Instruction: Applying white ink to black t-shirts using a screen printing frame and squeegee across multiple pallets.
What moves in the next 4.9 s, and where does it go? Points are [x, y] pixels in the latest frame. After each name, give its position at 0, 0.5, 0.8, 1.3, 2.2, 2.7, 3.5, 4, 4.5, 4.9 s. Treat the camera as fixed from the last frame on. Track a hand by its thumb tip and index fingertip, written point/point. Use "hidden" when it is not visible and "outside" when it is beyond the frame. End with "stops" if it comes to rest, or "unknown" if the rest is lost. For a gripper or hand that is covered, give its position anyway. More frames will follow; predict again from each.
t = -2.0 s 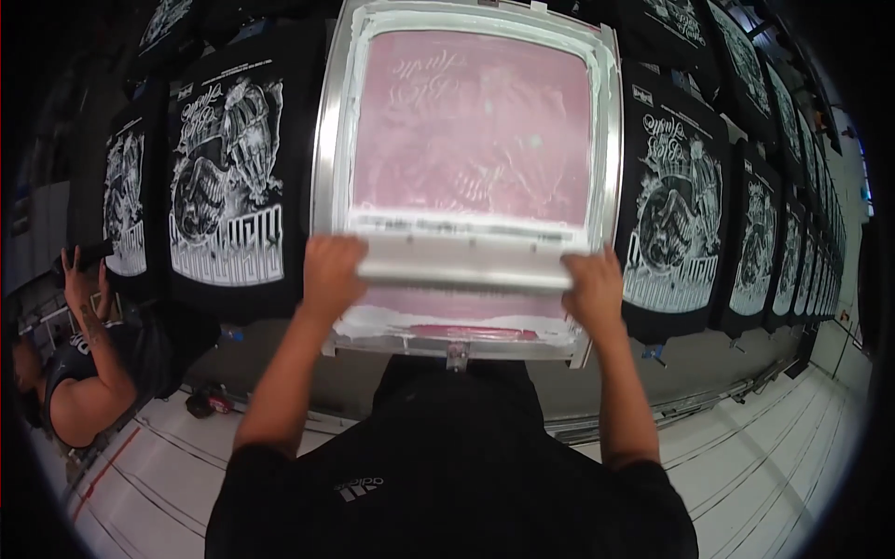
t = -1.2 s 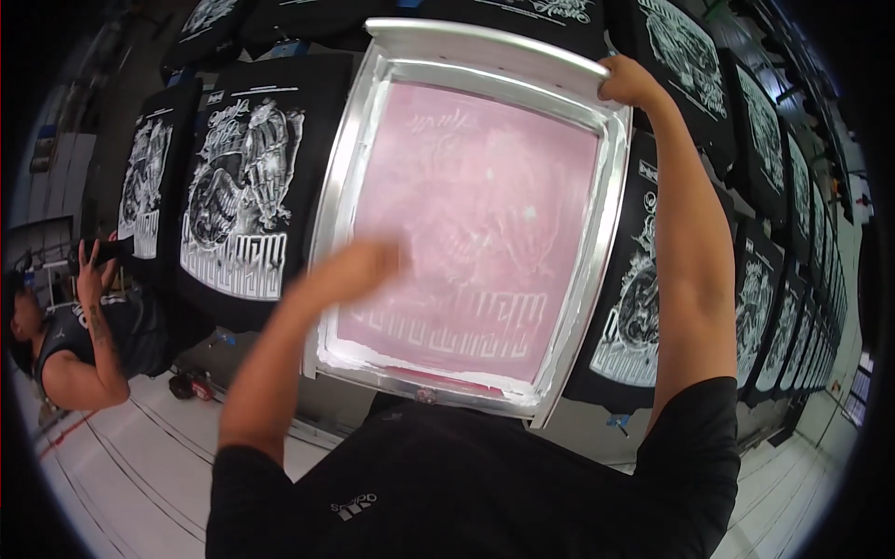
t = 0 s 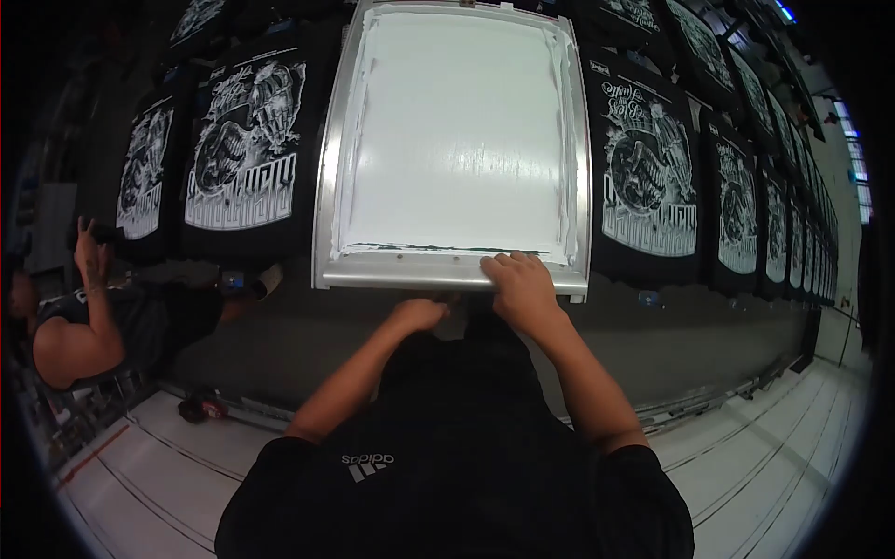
aluminum squeegee: [454, 273] [457, 214] [497, 223] [649, 251] [642, 232] [664, 265] [654, 146] [661, 280] [656, 175] [649, 75]
aluminum screen printing frame: [457, 143] [450, 137] [478, 143] [620, 176] stops
left hand: [454, 298]/[445, 313] [278, 225]/[283, 229] [327, 224]/[334, 225] [545, 235]/[530, 229] [546, 216]/[531, 212] [615, 253]/[616, 239] [598, 141]/[604, 123] [608, 287]/[614, 270] [598, 166]/[605, 150] [608, 67]/[598, 52]
right hand: [503, 283]/[495, 274] [546, 230]/[545, 214] [599, 237]/[598, 222] [715, 266]/[714, 255] [707, 252]/[705, 240] [710, 277]/[706, 265] [697, 170]/[692, 157] [707, 292]/[701, 278] [700, 200]/[696, 183] [697, 108]/[688, 95]

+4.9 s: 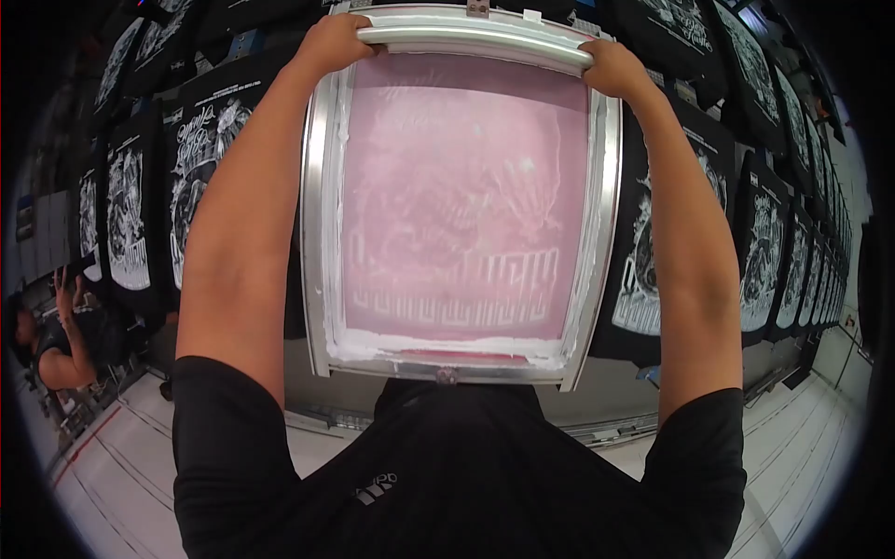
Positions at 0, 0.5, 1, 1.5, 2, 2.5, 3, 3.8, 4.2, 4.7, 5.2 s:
aluminum squeegee: [473, 41] [453, 359] [463, 181] [454, 18] [447, 16] [454, 193] [453, 375] [492, 330] [652, 330] [659, 306] [657, 307]
aluminum screen printing frame: [464, 193] [464, 193] [464, 193] [464, 193] [464, 184] [463, 178] [460, 174] [477, 196] [635, 214] stops
left hand: [379, 58]/[371, 40] [354, 366]/[356, 351] [352, 192]/[357, 167] [358, 25]/outside [449, 396]/[446, 403] [451, 381]/[451, 385] [449, 379]/[440, 377] [323, 316]/[330, 304] [538, 317]/[523, 300] [560, 298]/[542, 284] [560, 303]/[544, 289]
right hand: [593, 76]/[580, 57] [564, 373]/[552, 351] [580, 211]/[570, 187] [588, 46]/[574, 27] [539, 25]/[523, 9] [526, 207]/[510, 186] [502, 385]/[494, 378] [609, 343]/[614, 326] [718, 351]/[721, 338] [720, 323]/[723, 310] [718, 326]/[721, 313]

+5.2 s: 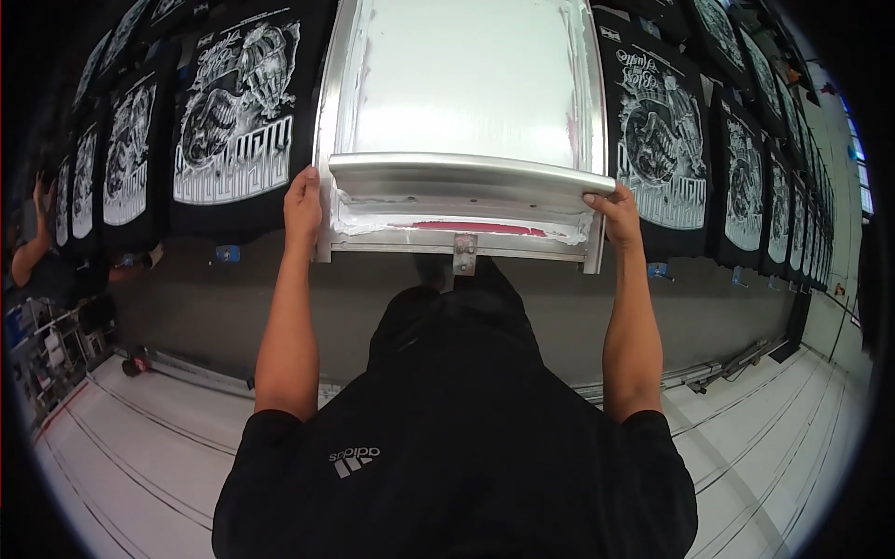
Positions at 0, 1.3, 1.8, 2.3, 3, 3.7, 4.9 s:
aluminum squeegee: [470, 180] [469, 75] [464, 229] [468, 80] [465, 193] [465, 69] outside
aluminum screen printing frame: [467, 101] [463, 110] [463, 110] [463, 110] [463, 110] [463, 110] [464, 122]
left hand: [315, 174]/[317, 171] [369, 89]/[376, 65] [358, 247]/[362, 223] [367, 88]/[375, 71] [345, 198]/[353, 175] [367, 80]/[376, 59] [463, 292]/[454, 303]
right hand: [585, 201]/[587, 185] [567, 103]/[558, 86] [577, 251]/[566, 230] [572, 109]/[561, 87] [587, 203]/[572, 182] [572, 99]/[561, 81] outside

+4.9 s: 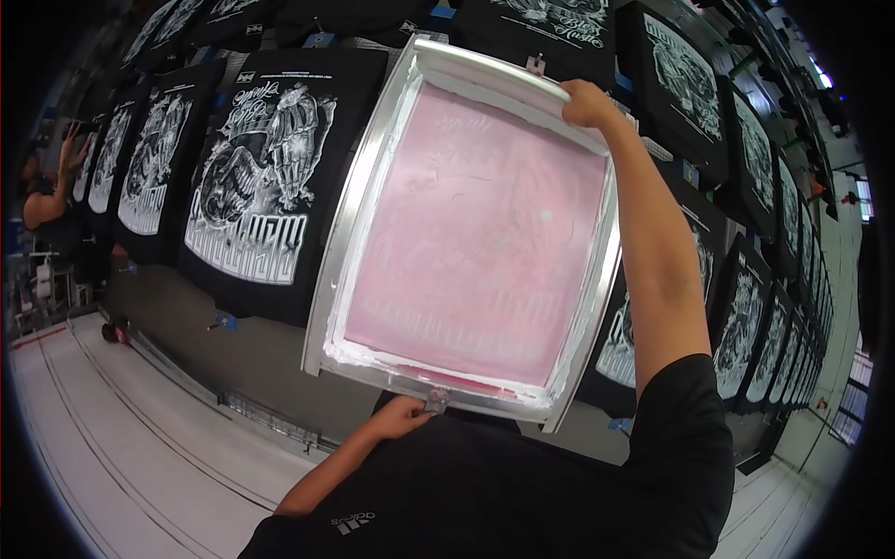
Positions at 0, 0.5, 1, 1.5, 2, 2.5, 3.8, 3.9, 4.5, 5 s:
aluminum squeegee: [510, 84] [455, 374] [450, 355] [498, 352] [639, 377] [639, 359] [691, 272] [694, 224] [651, 406] [640, 399]
aluminum screen printing frame: [478, 233] [487, 222] [477, 226] [500, 239] [636, 287] [628, 277] [621, 284] stops
left hand: [433, 415]/[423, 421] [443, 400]/[437, 403] [373, 373]/[364, 373] [343, 313]/[348, 301] [556, 360]/[544, 345] [546, 337]/[534, 323] [650, 254]/[652, 242] [650, 199]/[655, 186] [593, 406]/[606, 394] [584, 396]/[599, 384]
right hand: [569, 113]/[554, 94] [508, 393]/[497, 375] [552, 396]/[557, 376] [599, 378]/[603, 361] [694, 403]/[696, 390] [693, 383]/[695, 369] [723, 305]/[721, 293] [725, 255]/[725, 244] [691, 409]/[693, 399] [678, 408]/[679, 393]

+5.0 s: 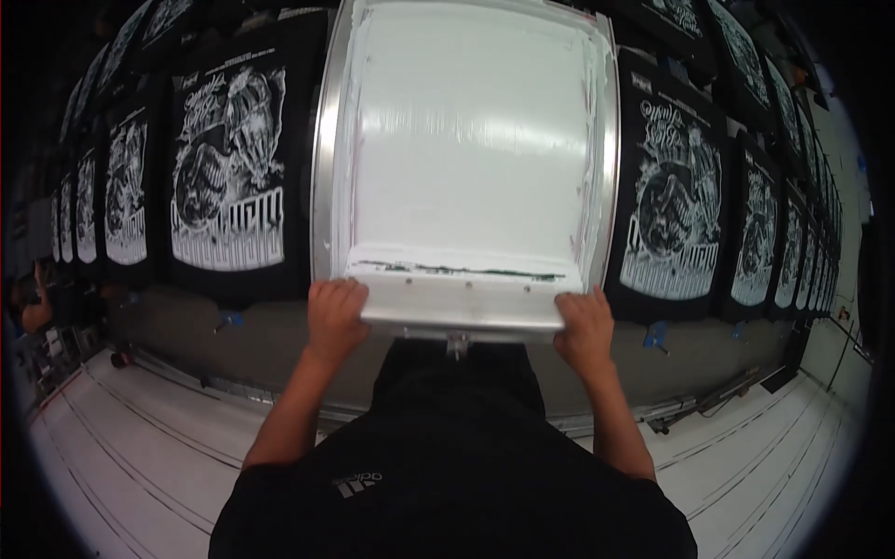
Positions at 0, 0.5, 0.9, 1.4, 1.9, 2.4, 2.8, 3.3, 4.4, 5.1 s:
aluminum squeegee: [463, 307] [479, 40] [464, 263] [462, 313] [485, 30] outside [458, 2] [468, 275] [512, 272] [669, 283]
aluminum screen printing frame: [468, 165] [468, 165] [468, 165] [468, 165] [468, 165] [468, 165] [467, 167] [472, 158] [494, 163] [651, 200]
left hand: [355, 306]/[363, 287] [386, 42]/[381, 27] [349, 258]/[350, 240] [358, 321]/[366, 303] [393, 33]/[389, 18] [416, 216]/[405, 210] [458, 369]/[455, 373] [463, 346]/[462, 354] [338, 273]/[341, 260] [572, 277]/[553, 266]
right hand: [570, 322]/[561, 298] [586, 68]/[573, 49] [595, 269]/[583, 249] [567, 332]/[558, 308] [589, 66]/[577, 50] [588, 23]/[576, 6] [537, 12]/outside [537, 286]/[520, 269] [626, 292]/[626, 272] [729, 304]/[730, 289]

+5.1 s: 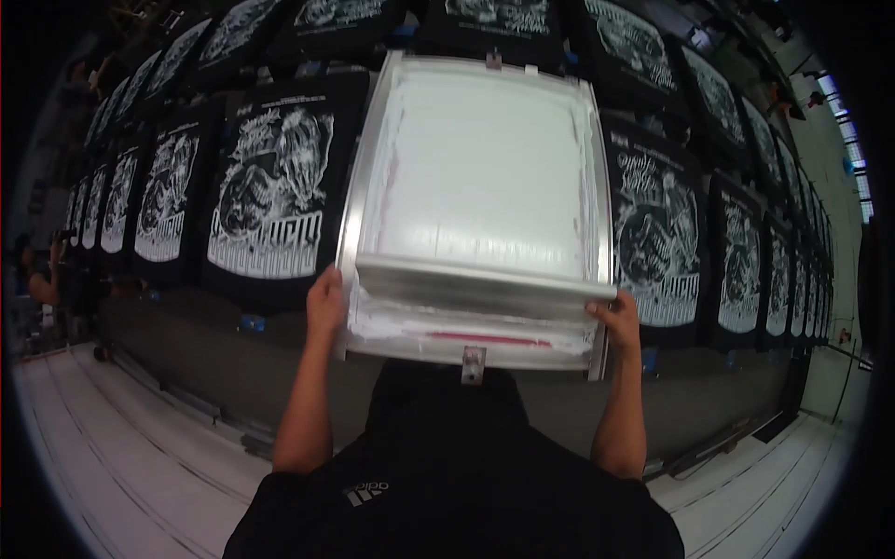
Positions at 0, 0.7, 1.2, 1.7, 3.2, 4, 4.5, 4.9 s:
aluminum squeegee: [482, 286] [472, 283] [481, 258] [484, 133] [494, 79] [467, 326] [496, 88] [484, 59]
left hand: [337, 270]/[337, 266] [339, 266]/[336, 256] [394, 238]/[388, 227] [408, 137]/[413, 118] [423, 84]/[414, 70] [377, 325]/[386, 305] [426, 88]/[423, 74] [432, 199]/[426, 194]
right hand: [589, 310]/[594, 292] [573, 307]/[577, 293] [583, 283]/[574, 268] [564, 154]/[558, 142] [574, 106]/[565, 94] [558, 346]/[552, 323] [576, 114]/[566, 101] [575, 81]/[566, 69]

